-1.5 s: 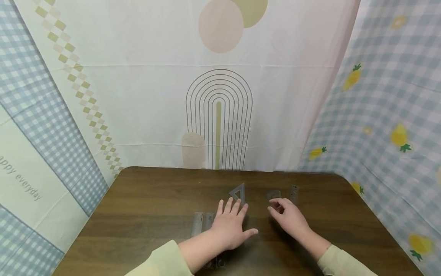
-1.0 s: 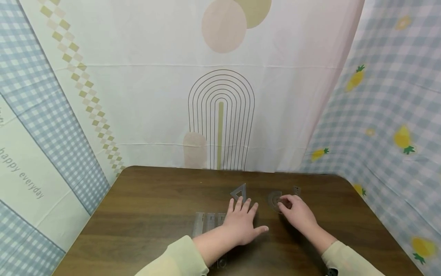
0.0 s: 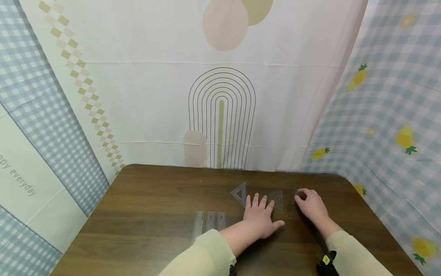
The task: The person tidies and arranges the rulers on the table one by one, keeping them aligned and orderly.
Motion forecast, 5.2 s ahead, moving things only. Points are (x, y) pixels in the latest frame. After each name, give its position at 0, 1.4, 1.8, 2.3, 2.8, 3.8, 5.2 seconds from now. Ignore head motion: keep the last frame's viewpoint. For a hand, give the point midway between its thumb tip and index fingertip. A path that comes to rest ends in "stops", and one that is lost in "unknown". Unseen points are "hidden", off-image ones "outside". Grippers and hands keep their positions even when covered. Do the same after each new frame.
clear stencil ruler with shape cutouts: (293, 203) (293, 203) (293, 203) (293, 203) (295, 197) (298, 196) (300, 194)
left hand: (281, 211) (292, 211) (294, 211) stops
right hand: (298, 194) (300, 189) (299, 189) (299, 189) (300, 189) (304, 187) (302, 185)

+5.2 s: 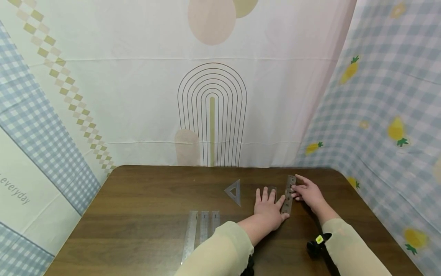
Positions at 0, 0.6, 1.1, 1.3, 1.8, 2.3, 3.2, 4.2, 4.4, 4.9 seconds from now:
clear stencil ruler with shape cutouts: (289, 195) (288, 195) (286, 195) (286, 195) (281, 197) (277, 198) (266, 205) (255, 213) (254, 215) (250, 223)
right hand: (296, 180) (294, 178) (292, 177) (291, 177) (286, 177) (281, 179) (270, 183) (259, 191) (257, 193) (252, 198)

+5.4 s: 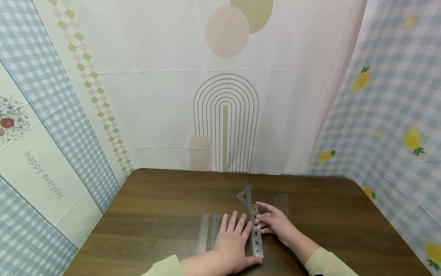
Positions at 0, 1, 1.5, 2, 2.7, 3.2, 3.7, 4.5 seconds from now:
clear stencil ruler with shape cutouts: (256, 231) (248, 237) (245, 240) (244, 240) (242, 241) stops
left hand: (260, 239) (251, 247) unknown
right hand: (258, 209) (249, 214) (245, 217) (244, 217) (244, 221) stops

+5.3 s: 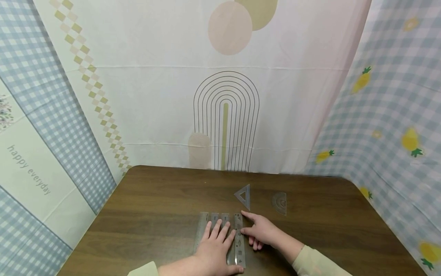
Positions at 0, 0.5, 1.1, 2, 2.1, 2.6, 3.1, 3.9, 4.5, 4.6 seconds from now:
right hand: (241, 221) (242, 219) (243, 215) (249, 209) (250, 208) (251, 206) (252, 203) (253, 200) (253, 196) (253, 195)

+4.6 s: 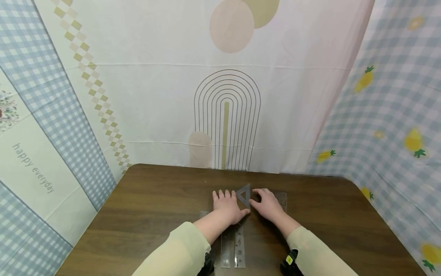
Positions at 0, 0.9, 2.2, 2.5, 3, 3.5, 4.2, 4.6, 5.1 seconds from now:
right hand: (253, 195) (251, 187) (249, 185) (249, 185) (249, 184) (249, 182) (250, 179) stops

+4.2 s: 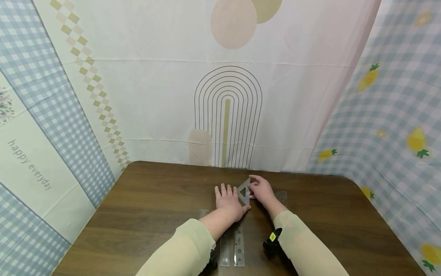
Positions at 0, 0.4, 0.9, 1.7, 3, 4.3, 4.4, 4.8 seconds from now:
gray triangular set square: (245, 192) (245, 192) (246, 192) (250, 197) (260, 223) (262, 231) stops
right hand: (250, 180) (251, 179) (253, 179) (259, 185) (271, 211) (272, 217) stops

